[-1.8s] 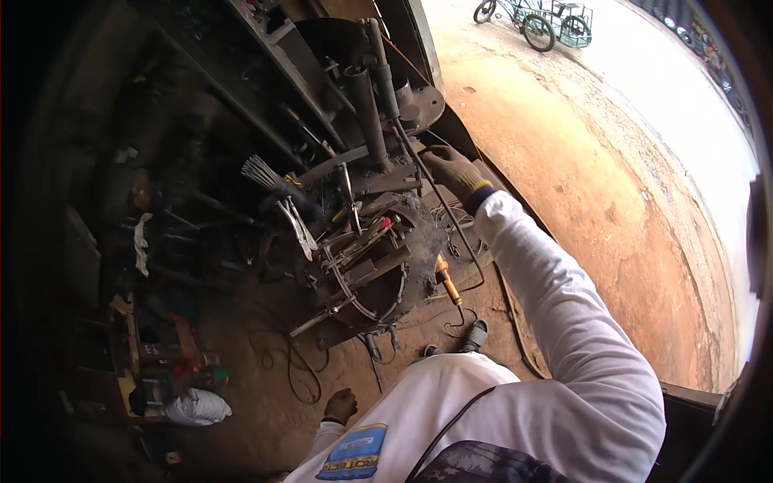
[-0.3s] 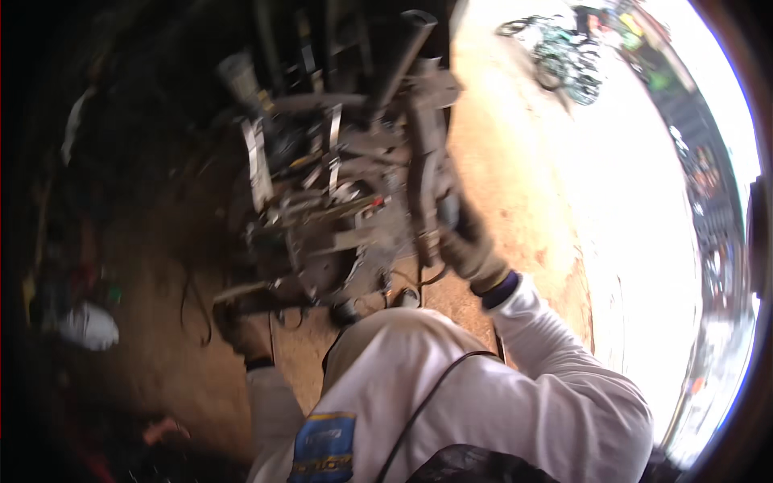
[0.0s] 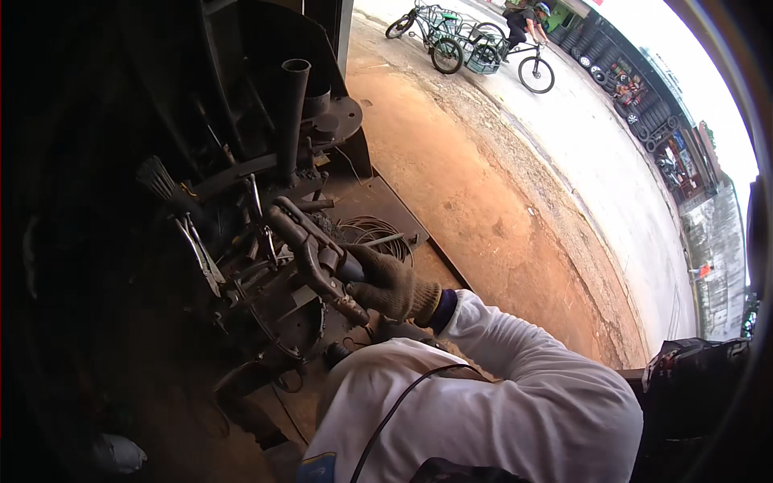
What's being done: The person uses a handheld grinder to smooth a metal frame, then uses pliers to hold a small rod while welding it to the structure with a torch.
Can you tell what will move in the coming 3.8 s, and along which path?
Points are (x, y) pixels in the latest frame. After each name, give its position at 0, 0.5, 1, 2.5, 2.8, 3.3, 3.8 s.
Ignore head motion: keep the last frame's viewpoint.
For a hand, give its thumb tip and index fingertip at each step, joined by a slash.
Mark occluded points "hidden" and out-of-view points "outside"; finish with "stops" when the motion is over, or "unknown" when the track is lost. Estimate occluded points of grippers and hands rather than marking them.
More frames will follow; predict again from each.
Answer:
welding electrode holder with cable: (316, 257) (296, 287) (290, 289) (289, 286) (287, 288) (285, 290) (293, 281)
left hand: (237, 388)/(223, 383) (245, 368)/(229, 361) (242, 363)/(226, 356) (241, 366)/(221, 357) (240, 367)/(222, 356) (230, 380)/(225, 362) (230, 372)/(222, 353)
right hand: (348, 292)/(338, 250) (328, 306)/(320, 282) (323, 309)/(317, 279) (324, 311)/(316, 277) (324, 313)/(314, 278) (325, 310)/(311, 287) (319, 307)/(318, 276)

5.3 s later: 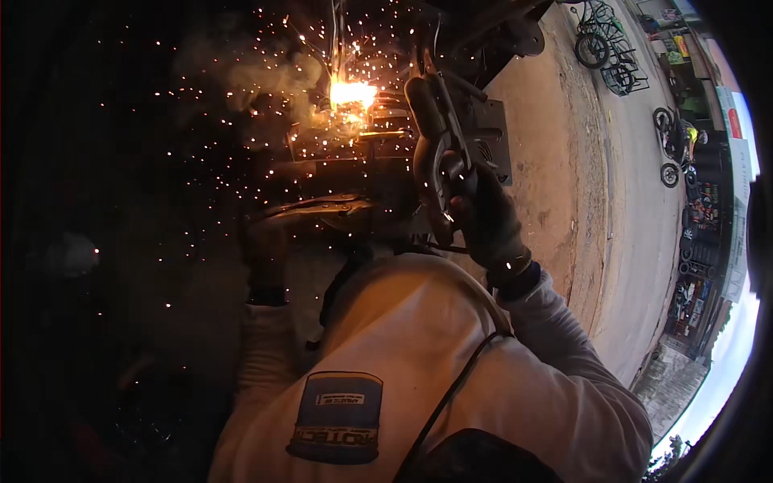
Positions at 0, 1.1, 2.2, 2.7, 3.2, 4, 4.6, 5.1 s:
welding electrode holder with cable: (440, 151) (433, 156) (423, 158) (547, 129) (661, 57) hidden hidden hidden
left hand: (259, 218)/(255, 192) (275, 211)/(257, 189) (270, 230)/(252, 197) (297, 296)/(299, 294) (317, 309)/(312, 309) (368, 327)/(368, 329) (372, 309)/(374, 318) (378, 326)/(378, 328)
right hand: (448, 199)/(455, 158) (447, 201)/(453, 167) (433, 193)/(434, 160) (550, 166)/(539, 140) (639, 88)/(640, 72) outside outside outside

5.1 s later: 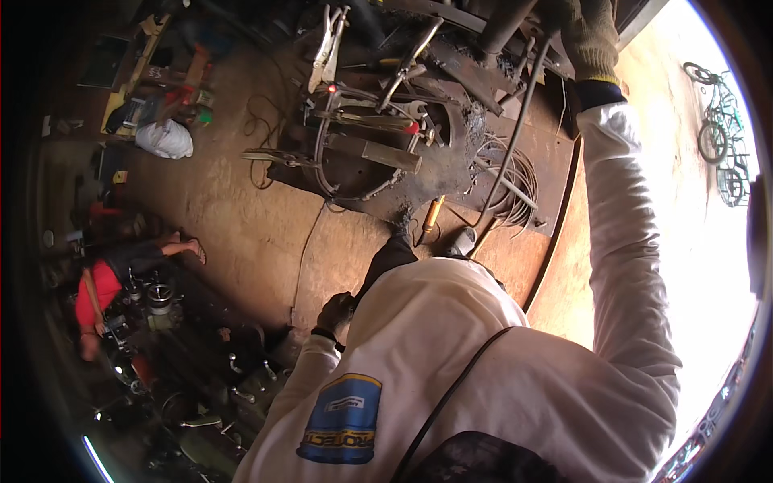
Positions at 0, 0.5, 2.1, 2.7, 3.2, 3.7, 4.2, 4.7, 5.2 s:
thin curved metal rod: hidden hidden hidden hidden (476, 106) (485, 141) hidden hidden hidden
left hand: (352, 301)/(353, 304) (333, 303)/(331, 296) (343, 295)/(342, 284) (337, 287)/(338, 276) (328, 297)/(331, 289) (388, 250)/(396, 242) (496, 156)/(500, 131) stops
right hand: outside (511, 215)/(523, 208) (434, 105)/(429, 90) (424, 100)/(429, 106) (494, 121)/(494, 116) (510, 168)/(507, 162) (506, 167)/(501, 158) (506, 161)/(498, 151) (507, 162)/(498, 151)

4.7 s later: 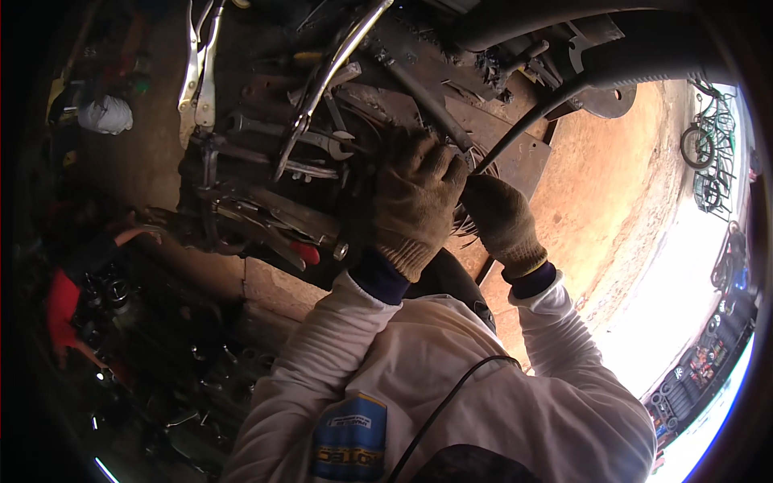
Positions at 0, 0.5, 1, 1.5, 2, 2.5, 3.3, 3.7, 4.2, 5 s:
silver metal pipe: (476, 208) (476, 208) (476, 208) (476, 208) (476, 208) (476, 208) (455, 183) (470, 191) (515, 254) (501, 238)
left hand: (454, 195)/(464, 160) (451, 194)/(462, 161) (453, 192)/(464, 161) (455, 191)/(467, 161) (451, 192)/(462, 162) (452, 186)/(452, 170) (443, 175)/(454, 160) (437, 175)/(455, 156) (440, 173)/(456, 153) (422, 162)/(452, 132)
right hand: (468, 200)/(460, 185) (470, 201)/(460, 186) (475, 204)/(463, 187) (473, 202)/(462, 187) (479, 189)/(479, 167) (469, 167)/(467, 137) (471, 201)/(479, 191) (478, 204)/(481, 199) (513, 277)/(520, 260) (505, 256)/(507, 256)

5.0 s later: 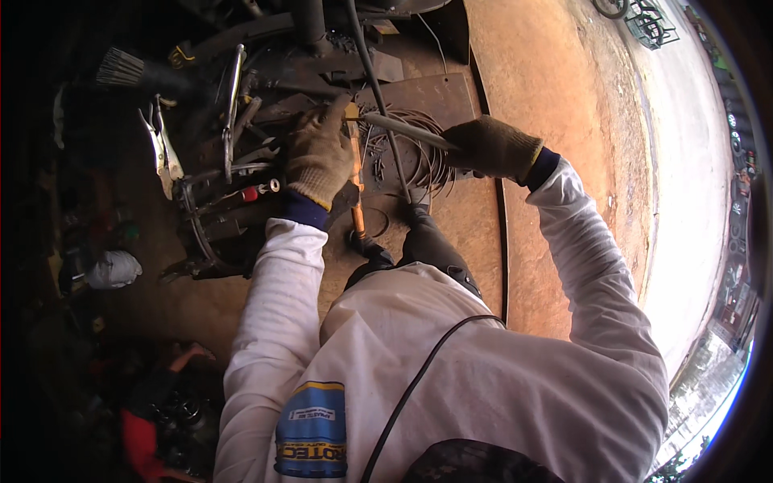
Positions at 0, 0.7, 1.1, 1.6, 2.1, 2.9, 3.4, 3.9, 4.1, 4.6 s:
silver metal pipe: (417, 134) (397, 142) (376, 173) (352, 196) (354, 190) (373, 194) (346, 199) (354, 195) (358, 198) (361, 195)
thin curved metal rod: hidden (300, 121) (310, 134) (324, 146) (323, 149) (330, 147) (323, 155) hidden hidden hidden
left hand: (339, 133)/(343, 99) (369, 221)/(389, 189) (276, 118)/(292, 103) (311, 144)/(325, 139) (308, 150)/(325, 143) (315, 149)/(329, 136) (311, 151)/(323, 152) (309, 149)/(325, 142) stops
right hand: (447, 155)/(455, 158) (427, 171)/(421, 162) (397, 219)/(392, 208) (361, 242)/(367, 229) (357, 243)/(364, 228) (380, 225)/(369, 223) (346, 240)/(343, 229) (361, 233)/(351, 237) (368, 226)/(354, 234) (368, 232)/(358, 220)

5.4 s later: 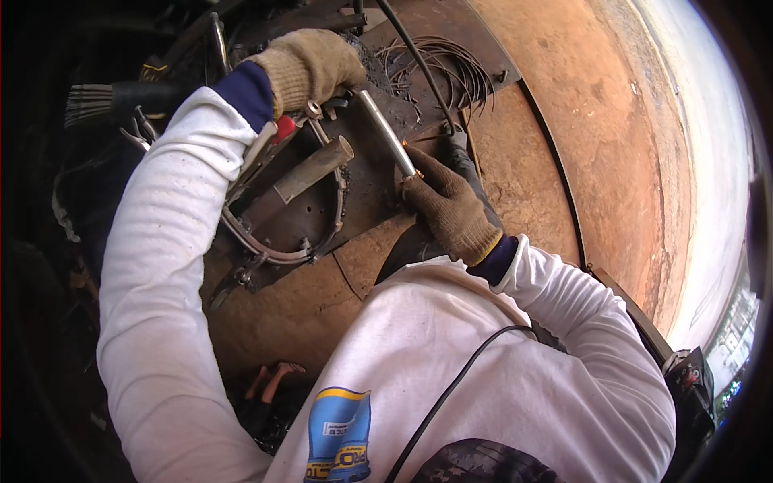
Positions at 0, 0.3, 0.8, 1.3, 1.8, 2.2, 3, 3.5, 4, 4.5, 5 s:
right hand: (408, 186)/(405, 160) (411, 179)/(405, 153) (419, 169)/(407, 150) (425, 165)/(406, 152) (416, 170)/(405, 149) (402, 181)/(402, 159) (407, 173)/(393, 183) (403, 175)/(408, 163) (393, 179)/(405, 150) (387, 181)/(398, 154) (381, 183)/(393, 158)

